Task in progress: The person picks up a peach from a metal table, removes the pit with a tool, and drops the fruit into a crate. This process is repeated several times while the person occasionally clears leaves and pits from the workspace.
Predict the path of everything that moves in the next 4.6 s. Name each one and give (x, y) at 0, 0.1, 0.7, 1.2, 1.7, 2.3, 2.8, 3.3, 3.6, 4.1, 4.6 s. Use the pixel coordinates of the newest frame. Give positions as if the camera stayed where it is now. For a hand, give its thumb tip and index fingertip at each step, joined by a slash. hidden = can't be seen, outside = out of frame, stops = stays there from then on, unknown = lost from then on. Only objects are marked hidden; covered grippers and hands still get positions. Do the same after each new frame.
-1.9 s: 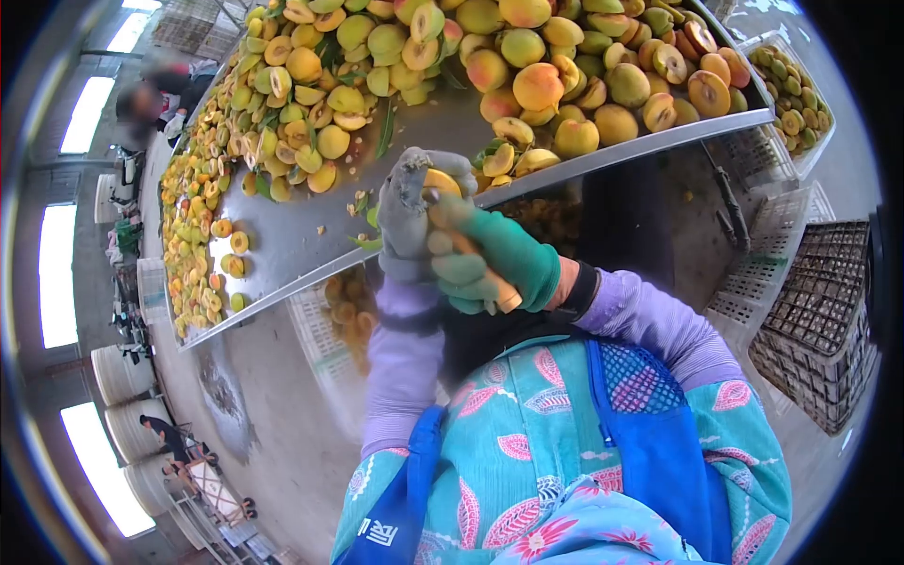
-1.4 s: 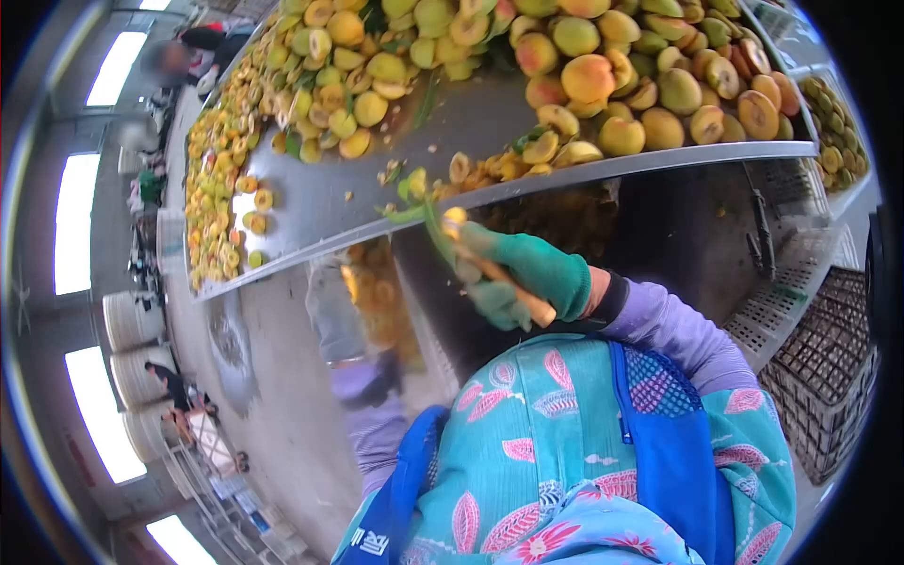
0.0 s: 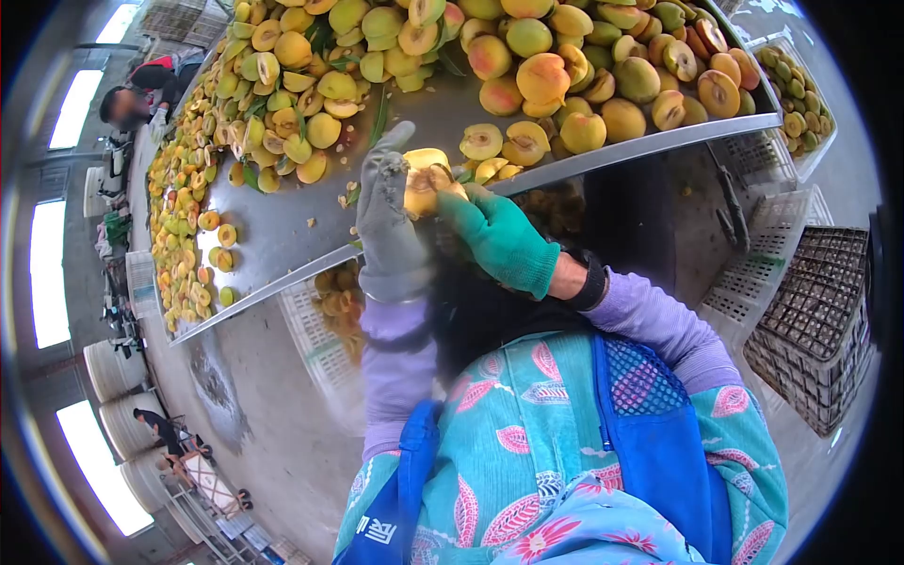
wooden-handled pitting tool: hidden hidden (488, 266) (525, 291) hidden hidden (484, 271) (546, 258) (533, 259) (509, 260) (482, 261)
yellow peach half: (427, 182) (431, 181) (461, 186) hidden hidden hidden hidden hidden hidden hidden hidden
yellow-green peach half: (482, 141) (482, 141) (482, 141) (482, 141) (466, 172) (451, 191) (464, 199) hidden hidden hidden hidden
yellow peach half: (525, 143) (525, 143) (525, 143) (525, 143) (525, 143) (525, 143) (525, 143) (525, 143) (494, 135) (460, 181) (466, 191)
left hand: (400, 166)/(410, 145) (401, 162)/(420, 140) (430, 154)/(466, 160) (331, 247)/(328, 242) (441, 150)/(465, 143) (417, 168)/(444, 158) (449, 162)/(474, 179) (467, 157)/(457, 138) (517, 132)/(507, 119) (421, 152)/(462, 150) (444, 156)/(472, 167)
right hand: (442, 199)/(435, 207) (447, 197)/(435, 206) (463, 199)/(456, 246) (493, 249)/(503, 284) (475, 198)/(484, 201) (449, 217)/(454, 224) (469, 209)/(466, 255) (536, 196)/(520, 229) (536, 180)/(532, 186) (463, 206)/(467, 206) (458, 208)/(451, 246)

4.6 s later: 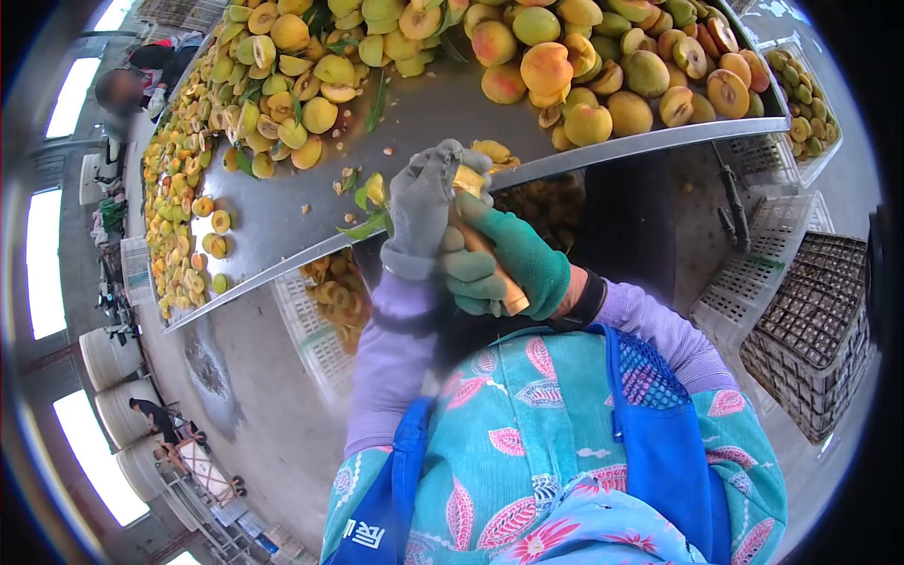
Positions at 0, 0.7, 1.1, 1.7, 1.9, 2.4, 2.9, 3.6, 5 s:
wooden-handled pitting tool: (482, 256) hidden hidden hidden hidden hidden hidden (513, 252) hidden
yellow peach half: hidden hidden hidden hidden hidden hidden hidden (423, 208) (439, 190)
green leaf sprig: (366, 225) (408, 228) (390, 254) hidden hidden hidden hidden hidden hidden
bunch of peach pits and scraps: (493, 155) (453, 164) (486, 192) (486, 192) (486, 192) hidden hidden hidden hidden
heap of peach halves: hidden outside outside (321, 13) (331, 32) (385, 101) (375, 108) stops
left hand: (444, 144)/(473, 157) (416, 161)/(415, 150) (322, 121)/(317, 96) (242, 26)/(233, 32) (258, 30)/(259, 33) (315, 92)/(322, 71) (325, 140)/(303, 156) (407, 199)/(418, 170) (400, 175)/(429, 160)
right hand: (457, 199)/(450, 240) (447, 136)/(467, 135) (384, 14)/(410, 7) outside outside (322, 8)/outside (301, 18)/(326, 23) (479, 217)/(484, 232) (447, 210)/(420, 220)

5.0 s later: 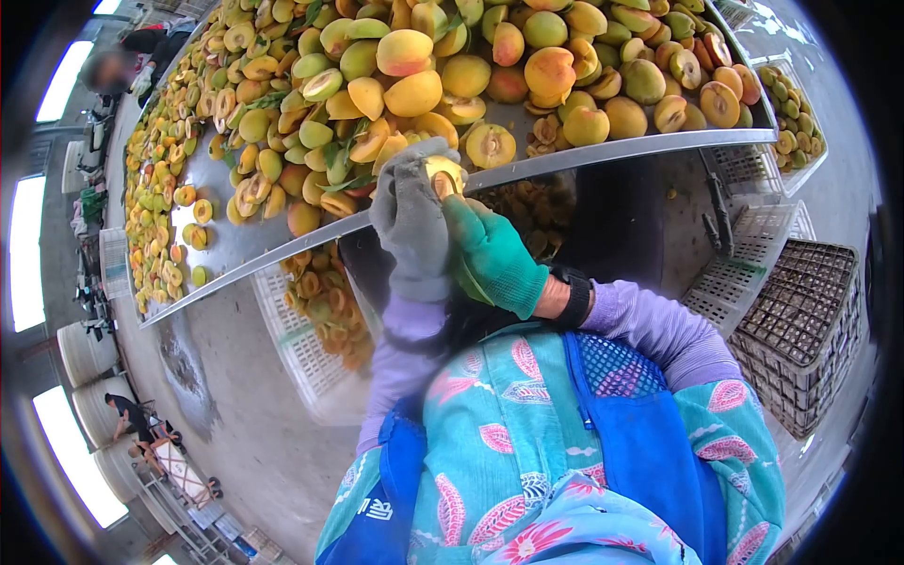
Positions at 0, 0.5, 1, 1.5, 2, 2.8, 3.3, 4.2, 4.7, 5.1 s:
wooden-handled pitting tool: hidden hidden (463, 254) (507, 257) hidden hidden hidden (468, 266) (439, 258) (465, 257)
yellow peach half: (444, 179) (446, 170) (410, 188) hidden hidden hidden hidden hidden hidden hidden
orange-yellow peach half: hidden hidden hidden (287, 220) (394, 197) (412, 201) (415, 207) (455, 186) (369, 200) hidden
left hand: (405, 161)/(435, 149) (415, 144)/(441, 147) (357, 163)/(403, 161) (287, 208)/(287, 201) (347, 181)/(386, 147) (400, 196)/(402, 163) (393, 194)/(409, 172) (445, 147)/(461, 154) (323, 187)/(366, 179) (260, 177)/(244, 185)
right hand: (452, 199)/(421, 209) (448, 188)/(449, 218) (460, 188)/(460, 247) (480, 205)/(476, 233) (417, 222)/(437, 211) (425, 221)/(436, 215) (425, 231)/(439, 216) (445, 197)/(439, 248) (426, 194)/(422, 257) (444, 215)/(451, 258)

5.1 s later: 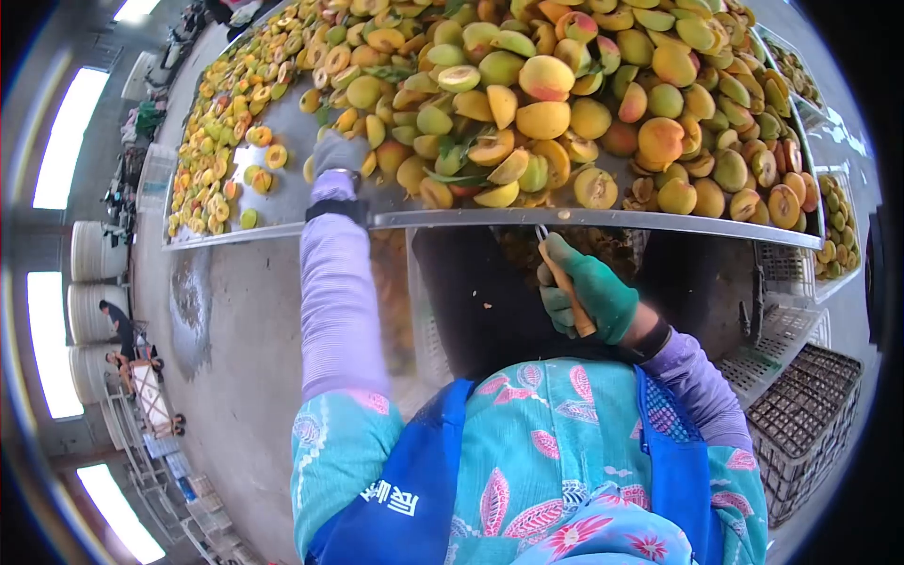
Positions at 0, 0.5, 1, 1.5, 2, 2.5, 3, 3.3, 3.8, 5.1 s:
wooden-handled pitting tool: (562, 281) hidden hidden hidden (559, 290) (573, 273) (576, 271) (568, 268) (573, 266) (613, 285)
orange-yellow peach half: hidden (514, 197) (543, 203) (551, 224) (556, 203) (570, 200) (576, 201) (574, 198) (574, 194) (593, 218)
left hand: (356, 143)/(336, 145) (488, 175)/(517, 169) (510, 163)/(543, 170) (555, 180)/(556, 186) (554, 159)/(569, 185) (587, 165)/(586, 188) (564, 144)/(580, 184) (582, 153)/(581, 184) (560, 138)/(588, 186) (577, 174)/(610, 202)
right hand: (555, 238)/(549, 278) (518, 220)/(536, 213) (543, 233)/(555, 227) (536, 240)/(518, 244) (552, 220)/(534, 260) (562, 212)/(549, 256) (567, 206)/(560, 250) (563, 209)/(549, 249) (571, 206)/(551, 241) (615, 229)/(615, 281)

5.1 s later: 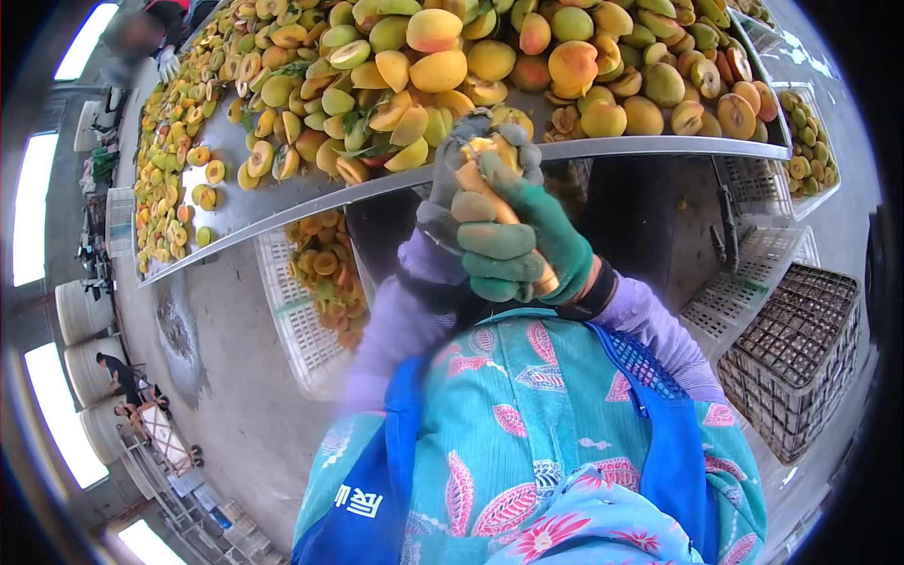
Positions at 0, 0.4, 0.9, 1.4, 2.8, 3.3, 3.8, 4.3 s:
wooden-handled pitting tool: (506, 220) (502, 219) (493, 235) (504, 223) hidden (461, 224) (467, 209) (473, 195)
orange-yellow peach half: (487, 155) (466, 170) (444, 152) (351, 203) hidden hidden hidden hidden
orange-yellow peach half: (285, 161) (285, 161) (285, 161) (285, 161) (436, 163) (439, 151) (464, 148) (471, 122)
left hand: (462, 114)/(499, 134) (403, 128)/(469, 131) (395, 108)/(470, 121) (331, 179)/(344, 172) (402, 142)/(423, 126) (409, 121)/(439, 125) (428, 119)/(455, 113) (448, 85)/(473, 92)
right hand: (500, 159)/(503, 215) (478, 210)/(493, 218) (465, 186)/(479, 242) (470, 211)/(478, 220) (431, 187)/(438, 195) (431, 167)/(433, 210) (458, 174)/(463, 195) (461, 134)/(448, 179)

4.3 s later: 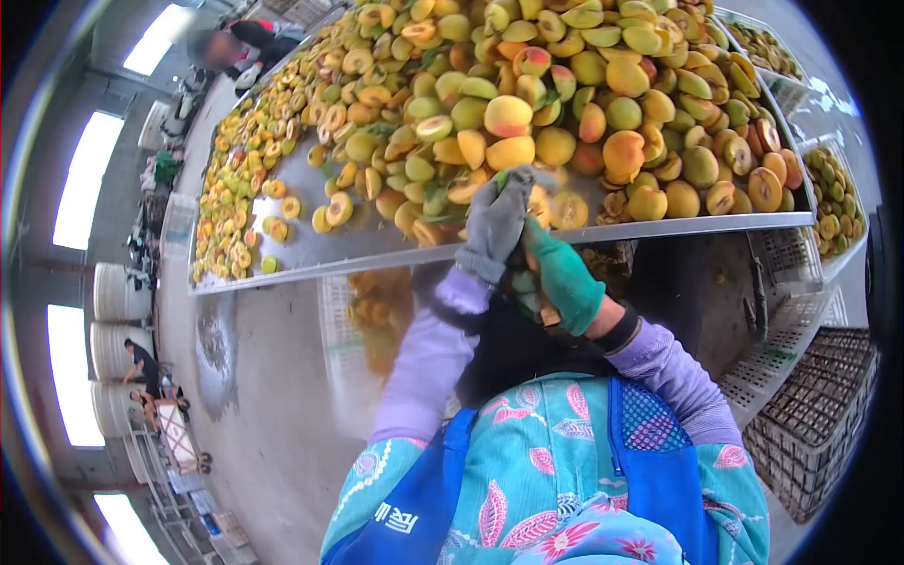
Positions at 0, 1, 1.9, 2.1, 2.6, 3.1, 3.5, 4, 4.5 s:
wooden-handled pitting tool: (535, 268) (483, 327) hidden hidden hidden (538, 295) (536, 299) (504, 299) (529, 298)
orange-yellow peach half: (538, 206) (444, 286) hidden hidden hidden hidden hidden hidden hidden
yellow peach half: (339, 209) (339, 209) (425, 227) (485, 230) (508, 235) (525, 231) (517, 239) (425, 268) hidden
left hand: (521, 172)/(540, 179) (393, 269)/(425, 258) (418, 216)/(424, 200) (458, 209)/(482, 199) (483, 220)/(494, 207) (496, 203)/(532, 208) (491, 208)/(525, 210) (392, 247)/(419, 234) (338, 215)/(332, 209)
right hand: (529, 216)/(515, 253) (475, 287)/(483, 330) (467, 273)/(482, 259) (494, 254)/(508, 256) (504, 254)/(498, 270) (528, 253)/(520, 292) (523, 263)/(527, 298) (500, 252)/(500, 301) (515, 262)/(512, 294)

